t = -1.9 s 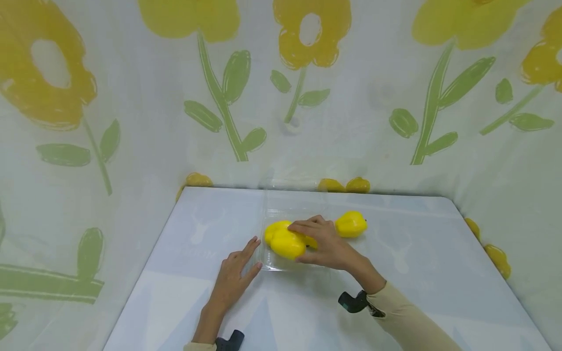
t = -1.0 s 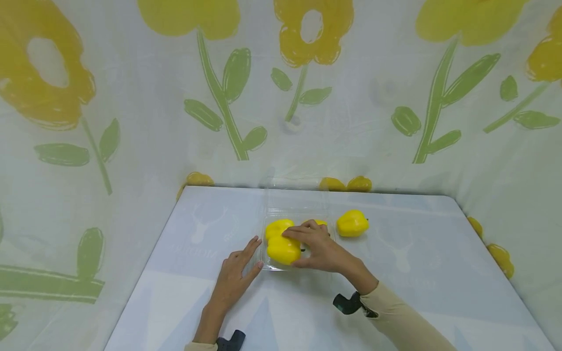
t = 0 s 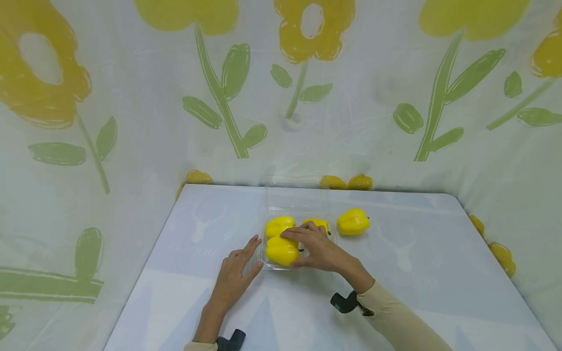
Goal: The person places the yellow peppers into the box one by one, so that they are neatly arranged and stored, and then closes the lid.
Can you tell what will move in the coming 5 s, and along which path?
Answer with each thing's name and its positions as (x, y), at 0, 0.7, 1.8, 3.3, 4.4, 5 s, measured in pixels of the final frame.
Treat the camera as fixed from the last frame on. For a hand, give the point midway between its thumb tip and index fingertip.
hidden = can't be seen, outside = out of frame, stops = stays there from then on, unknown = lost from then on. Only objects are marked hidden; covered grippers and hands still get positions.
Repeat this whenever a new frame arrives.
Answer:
yellow bell pepper: (353, 221) (353, 221) (353, 221) (355, 222) (368, 229) (369, 229)
right hand: (284, 253) (283, 254) (319, 233) (356, 221) (370, 227) (372, 227)

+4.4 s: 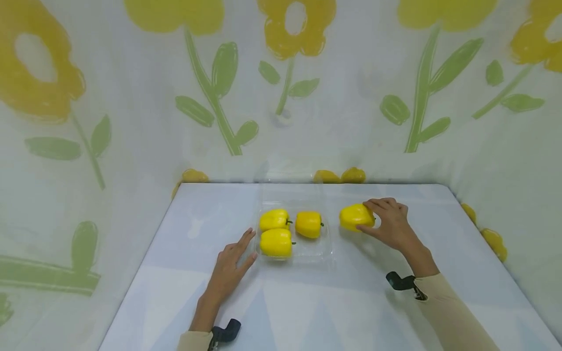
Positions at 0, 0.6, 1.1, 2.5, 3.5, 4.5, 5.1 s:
yellow bell pepper: (357, 217) (356, 217) (352, 219) (319, 230) (312, 239) stops
right hand: (360, 217) (361, 216) (358, 219) (322, 231) (315, 237) stops

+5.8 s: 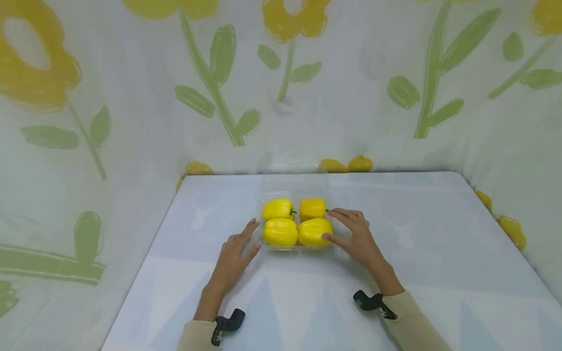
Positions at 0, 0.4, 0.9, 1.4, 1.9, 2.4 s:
right hand: (324, 226) (339, 212) (336, 207) (334, 197) (331, 191) (330, 187)

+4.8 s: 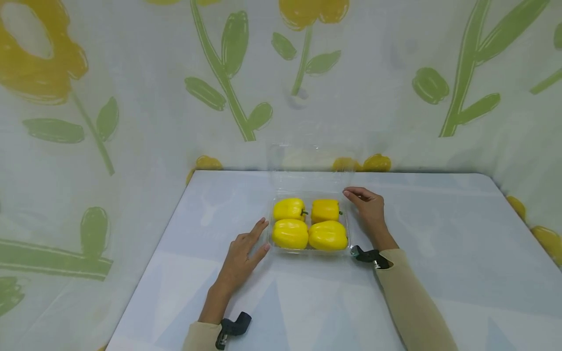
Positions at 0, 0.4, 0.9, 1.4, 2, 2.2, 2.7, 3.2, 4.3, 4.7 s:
right hand: (345, 190) (344, 192) (346, 193) (352, 192) (347, 193) (345, 194) (346, 195) (347, 200) (352, 231) (352, 244)

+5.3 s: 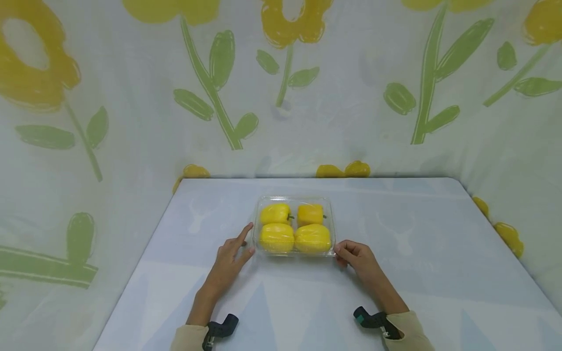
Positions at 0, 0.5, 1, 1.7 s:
left hand: (251, 238) (251, 238) (250, 237) (252, 251)
right hand: (333, 252) (334, 247) (334, 238) (334, 239)

